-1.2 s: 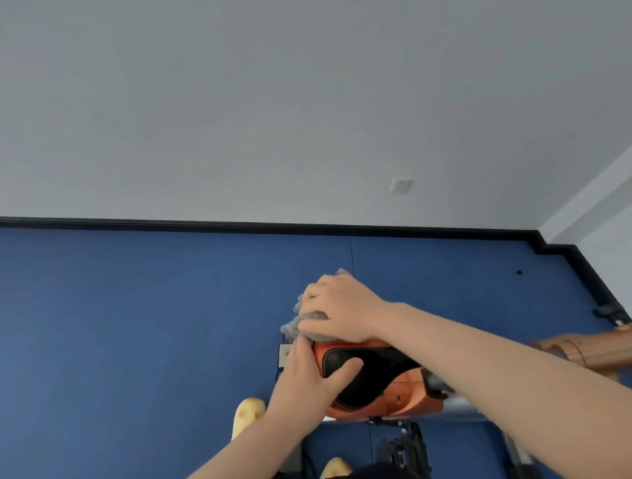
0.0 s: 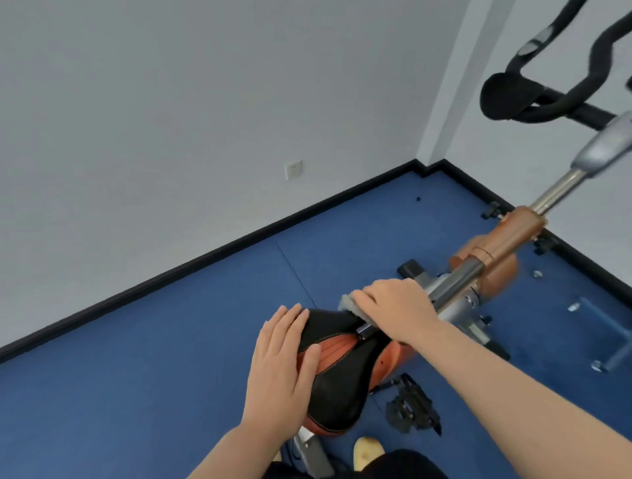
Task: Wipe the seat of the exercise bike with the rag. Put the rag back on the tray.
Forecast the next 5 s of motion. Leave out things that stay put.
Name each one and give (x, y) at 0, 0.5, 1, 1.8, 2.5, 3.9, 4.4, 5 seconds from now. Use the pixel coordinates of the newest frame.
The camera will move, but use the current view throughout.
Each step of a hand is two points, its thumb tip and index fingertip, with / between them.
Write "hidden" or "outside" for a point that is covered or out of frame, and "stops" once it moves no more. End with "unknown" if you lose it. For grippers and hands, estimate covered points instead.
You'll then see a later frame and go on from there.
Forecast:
gray rag: (354, 306) (386, 294) (351, 325) (369, 323) (376, 317) (268, 325) (359, 300) (375, 443)
left hand: (313, 342)/(306, 307) (314, 326)/(326, 310) (301, 329)/(322, 308) (297, 331)/(321, 311) (300, 329)/(324, 307) (328, 373)/(269, 324) (330, 373)/(290, 298) (388, 401)/(399, 393)
right hand: (361, 288)/(362, 298) (375, 310)/(377, 293) (337, 340)/(374, 318) (358, 334)/(401, 327) (366, 322)/(413, 316) (269, 321)/(262, 321) (371, 299)/(371, 306) (409, 389)/(372, 389)

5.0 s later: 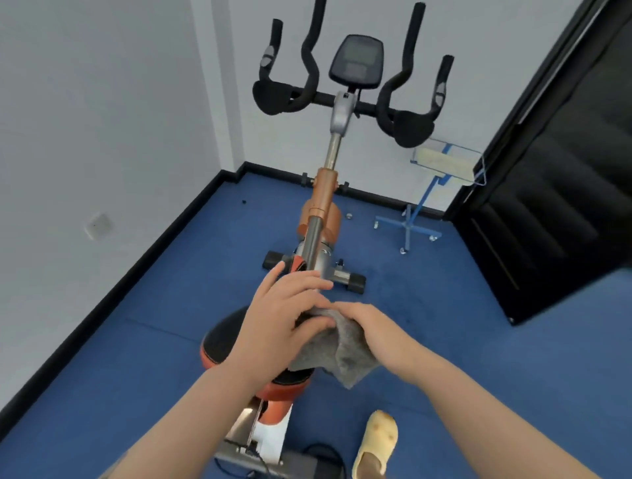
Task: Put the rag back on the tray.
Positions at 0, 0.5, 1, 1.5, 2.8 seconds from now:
gray rag: (339, 349) (456, 380) (622, 392) (582, 312) (527, 155)
left hand: (330, 313)/(332, 306) (467, 343)/(462, 341) (598, 352)/(583, 340) (543, 295)/(534, 290) (504, 153)/(500, 154)
right hand: (335, 303)/(315, 324) (466, 364)/(469, 352) outside/(627, 375) (597, 305)/(594, 306) (532, 152)/(531, 154)

